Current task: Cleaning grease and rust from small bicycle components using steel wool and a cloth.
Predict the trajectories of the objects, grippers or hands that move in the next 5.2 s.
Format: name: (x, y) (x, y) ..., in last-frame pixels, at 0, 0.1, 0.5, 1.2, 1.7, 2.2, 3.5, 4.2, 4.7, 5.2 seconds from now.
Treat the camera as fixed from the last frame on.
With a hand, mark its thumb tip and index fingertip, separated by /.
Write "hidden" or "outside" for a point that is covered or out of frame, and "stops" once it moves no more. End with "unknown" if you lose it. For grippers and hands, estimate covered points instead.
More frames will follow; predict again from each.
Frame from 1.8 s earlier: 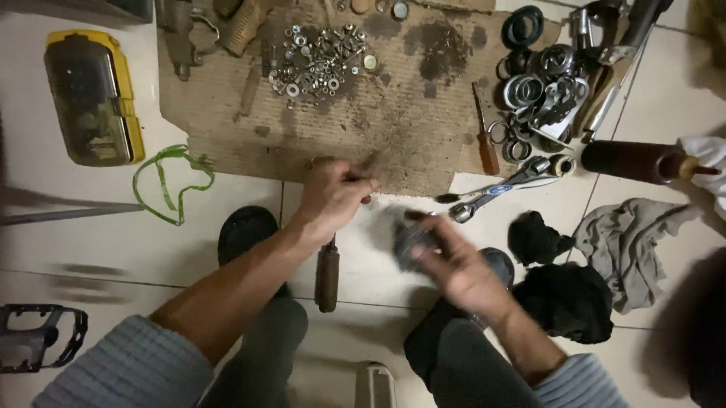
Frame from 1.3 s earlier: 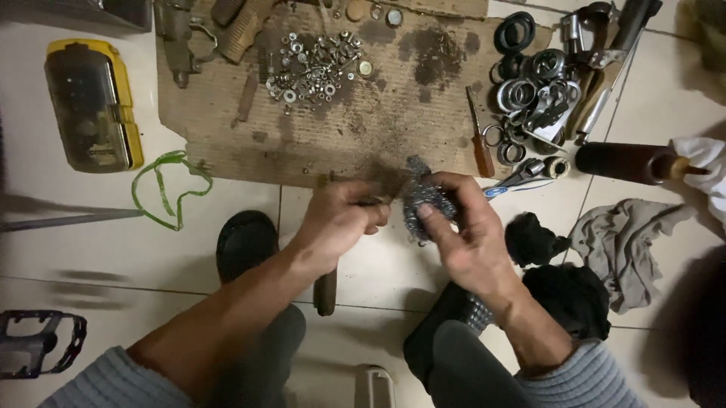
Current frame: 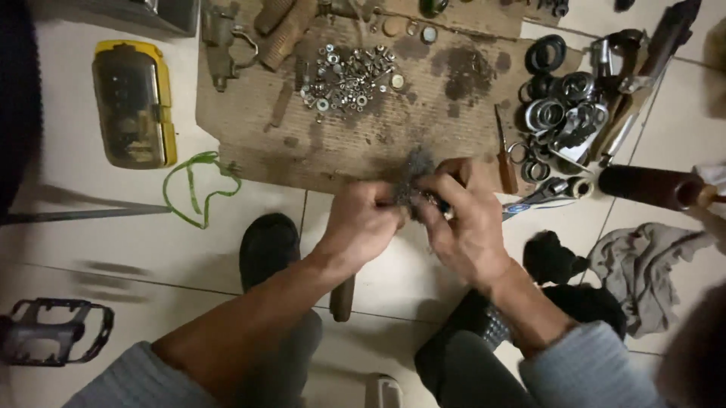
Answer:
steel wool pad: (417, 184) (446, 159) (450, 152) (476, 153) (442, 197) (434, 197) (439, 195) (446, 194) (456, 164) (467, 174)
rusty curved metal strip: (399, 197) (410, 195) (403, 187) (403, 185) (416, 207) (410, 211) (412, 204) (415, 204) (414, 192) (412, 184)
left hand: (399, 215)/(409, 211) (397, 212)/(403, 208) (394, 207)/(399, 199) (395, 208)/(396, 195) (410, 212)/(419, 210) (404, 221)/(413, 225) (401, 207)/(414, 210) (405, 210)/(420, 217) (401, 203)/(413, 206) (401, 199)/(412, 195)
right hand: (415, 195)/(414, 189) (447, 172)/(450, 162) (440, 153)/(448, 140) (452, 163)/(470, 136) (440, 187)/(442, 169) (419, 201)/(430, 189) (420, 191)/(432, 188) (433, 206)/(449, 170) (445, 155)/(451, 150) (453, 167)/(459, 163)

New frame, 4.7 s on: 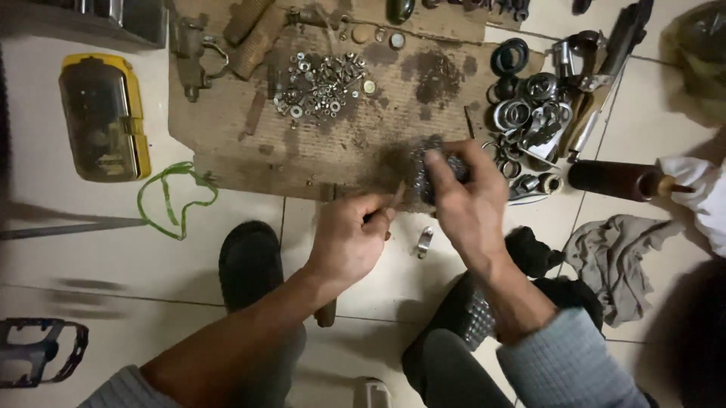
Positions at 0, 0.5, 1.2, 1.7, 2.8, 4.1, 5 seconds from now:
steel wool pad: (436, 168) (447, 177) (429, 162) (440, 175) (447, 179) (428, 224) (426, 226)
rusty curved metal strip: (397, 196) (395, 188) (400, 188) (399, 194) hidden (390, 192) (391, 223)
left hand: (385, 207)/(397, 209) (385, 203)/(396, 199) (393, 200)/(399, 189) (397, 200)/(402, 194) (384, 212)/(397, 187) (392, 201)/(392, 185) (373, 212)/(380, 208)
right hand: (424, 159)/(430, 154) (433, 170)/(439, 166) (423, 149)/(435, 145) (429, 164)/(444, 164) (419, 172)/(433, 166) (416, 235)/(408, 201) (398, 241)/(400, 230)

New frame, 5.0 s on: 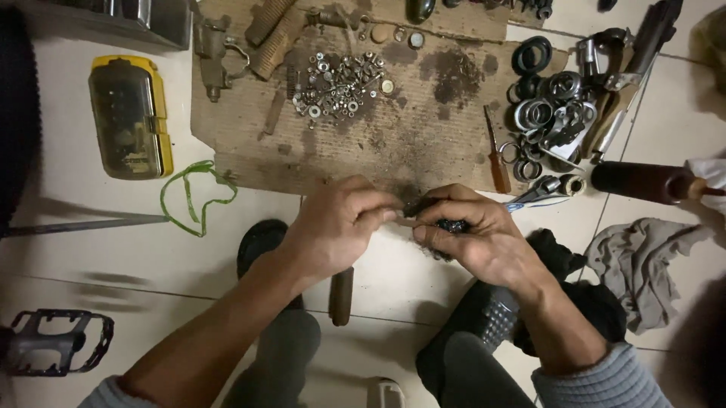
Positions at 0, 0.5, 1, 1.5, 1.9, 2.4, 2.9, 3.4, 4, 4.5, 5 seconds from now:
steel wool pad: (440, 224) (461, 205) (424, 199) (431, 173) (439, 161) (446, 193) (452, 168) (458, 185) (474, 181) (455, 197) (447, 223)
rusty curved metal strip: (405, 221) (401, 202) (396, 206) (401, 197) (402, 203) (412, 204) (412, 200) (416, 199) (417, 201) (412, 205) (405, 222)
left hand: (386, 209)/(393, 206) (387, 220)/(392, 216) (385, 214)/(399, 215) (391, 211)/(401, 201) (392, 211)/(405, 213) (400, 210)/(409, 207) (401, 213)/(406, 205) (406, 211)/(416, 199) (405, 208)/(417, 199) (407, 218)/(413, 210) (384, 233)/(399, 225)
right hand: (412, 239)/(414, 228) (428, 214)/(445, 176) (401, 198)/(411, 188) (417, 164)/(431, 157) (427, 155)/(430, 147) (422, 179)/(436, 170) (434, 169)/(446, 161) (437, 187)/(449, 180) (454, 176)/(467, 163) (433, 198)/(436, 167) (436, 222)/(427, 193)

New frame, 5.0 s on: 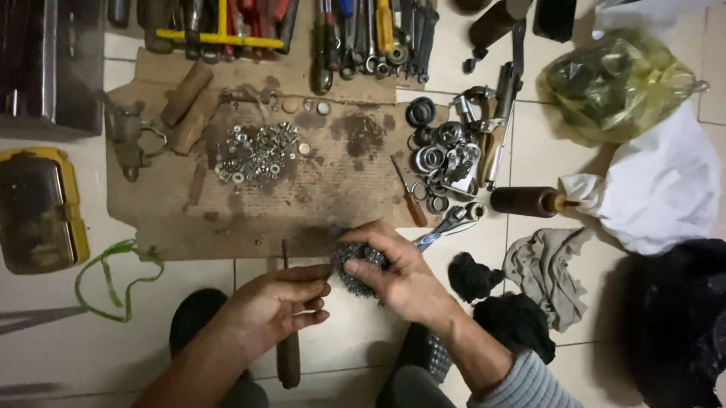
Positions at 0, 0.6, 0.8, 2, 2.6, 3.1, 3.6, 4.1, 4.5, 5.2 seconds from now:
steel wool pad: (360, 267) (357, 244) (346, 235) (369, 221) (374, 230) (360, 245) (355, 245) (364, 251) (350, 240) (376, 245)
rusty curved metal strip: (330, 272) (323, 267) (324, 266) (321, 244) (328, 248) (324, 242) (324, 244) (320, 237) (329, 250) (348, 249)
left hand: (312, 287)/(326, 275) (310, 278)/(319, 274) (312, 278)/(320, 277) (314, 259)/(316, 249) (321, 262)/(322, 252) (314, 245)/(317, 229) (324, 244)/(327, 246) (318, 245)/(321, 245) (326, 256)/(328, 255) (333, 260)/(344, 254)
right hand: (349, 268)/(338, 244) (342, 252)/(342, 242) (340, 244)/(340, 235) (347, 218)/(351, 206) (352, 223)/(354, 203) (342, 248)/(347, 232) (336, 260)/(337, 256) (344, 263)/(348, 237) (333, 254)/(343, 243) (354, 246)/(353, 232)

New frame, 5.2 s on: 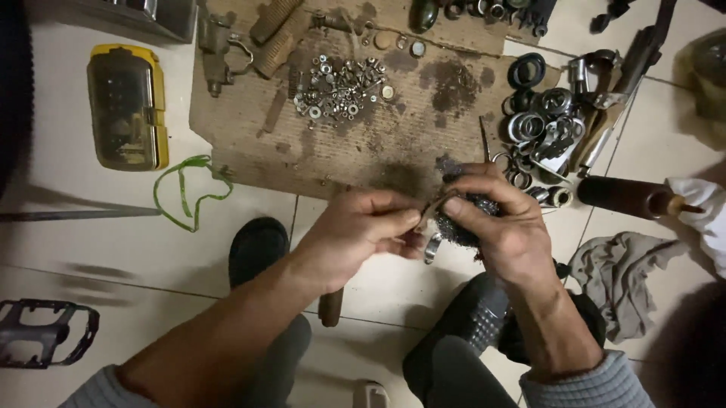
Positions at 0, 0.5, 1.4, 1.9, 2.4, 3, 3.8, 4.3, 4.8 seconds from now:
steel wool pad: (465, 212) (486, 213) (452, 224) (454, 218) (472, 205) (448, 209) (459, 200) (457, 198) (460, 216)
rusty curved metal strip: (432, 210) (419, 208) (416, 197) (417, 208) (421, 212) (418, 214) (412, 202) (417, 205) (407, 202)
left hand: (415, 217)/(425, 214) (406, 215)/(414, 213) (412, 208)/(420, 182) (410, 201)/(419, 186) (401, 214)/(405, 210) (411, 219)/(417, 215) (399, 210)/(399, 208) (404, 214)/(403, 223) (392, 207)/(396, 209)
right hand: (440, 208)/(442, 193) (472, 209)/(481, 176) (417, 235)/(438, 211) (420, 229)/(426, 221) (440, 215)/(445, 207) (431, 201)/(430, 191) (438, 201)/(452, 171) (443, 183)/(447, 183) (442, 210)/(443, 194)

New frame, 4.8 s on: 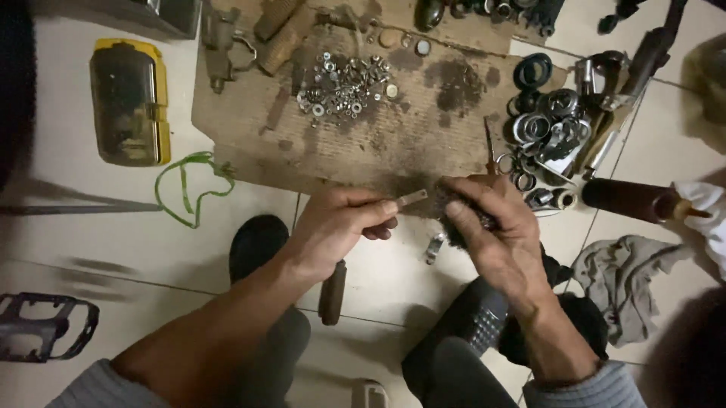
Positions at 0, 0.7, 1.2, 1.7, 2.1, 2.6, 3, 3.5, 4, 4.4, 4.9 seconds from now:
steel wool pad: (463, 215) (427, 248) (461, 194) (512, 248) (463, 263) (404, 268) (396, 280) stops
rusty curved metal strip: (410, 199) (410, 210) (404, 193) (363, 178) (363, 187) (372, 192) (372, 195) (373, 200) (371, 202) (400, 207) (415, 215)
small black cloth: (555, 269) (555, 269) (555, 269) (555, 269) (555, 269) (555, 269) (555, 269) (532, 268) (540, 271) (486, 233) (496, 202)
left hand: (393, 205)/(397, 207) (416, 207)/(413, 200) (398, 205)/(405, 200) (364, 192)/(365, 193) (366, 195)/(363, 196) (365, 204)/(368, 202) (365, 207)/(372, 205) (367, 207)/(373, 204) (371, 213)/(372, 211) (390, 222)/(392, 213) (401, 223)/(410, 216)
right hand: (445, 208)/(446, 192) (413, 223)/(414, 217) (444, 175)/(454, 166) (501, 228)/(530, 227) (446, 266)/(475, 245) (390, 286)/(408, 246) (525, 265)/(548, 254) (513, 270)/(532, 257) (538, 271)/(550, 255) (448, 233)/(456, 202) (486, 173)/(480, 171)

